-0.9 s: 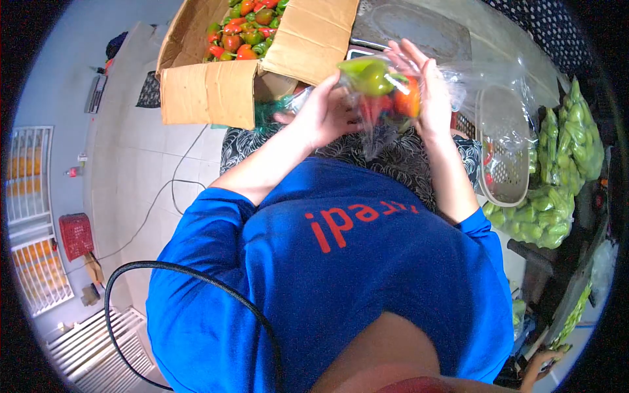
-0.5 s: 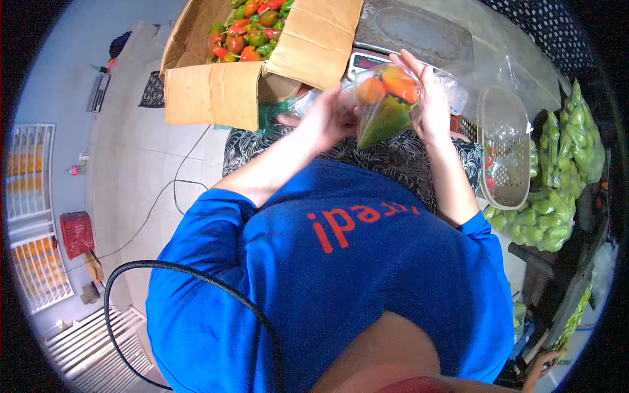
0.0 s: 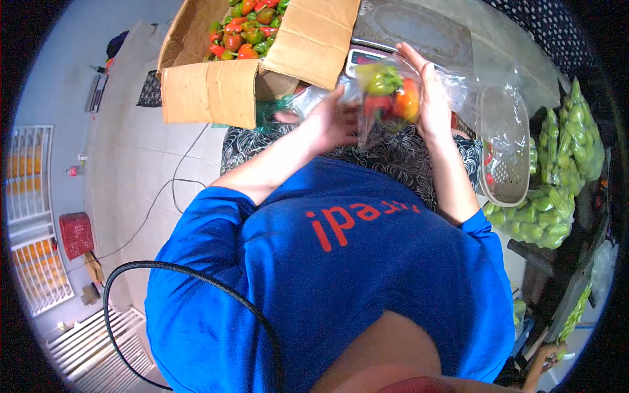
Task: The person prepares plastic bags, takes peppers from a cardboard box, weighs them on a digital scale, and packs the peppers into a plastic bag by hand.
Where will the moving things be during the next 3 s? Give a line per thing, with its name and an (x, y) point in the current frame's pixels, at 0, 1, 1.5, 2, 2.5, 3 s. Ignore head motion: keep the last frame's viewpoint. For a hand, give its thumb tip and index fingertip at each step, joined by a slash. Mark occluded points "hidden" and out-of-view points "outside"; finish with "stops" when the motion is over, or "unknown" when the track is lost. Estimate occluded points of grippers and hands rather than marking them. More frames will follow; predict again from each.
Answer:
clear plastic bag of peppers: (389, 96) (392, 95) (387, 137) (376, 135) outside outside
left hand: (340, 79)/(365, 87) (334, 76)/(361, 83) (397, 107)/(392, 67) (330, 44)/(346, 36) outside unknown
right hand: (431, 63)/(402, 46) (434, 66)/(404, 48) (383, 93)/(368, 90) (402, 96)/(383, 97) outside outside

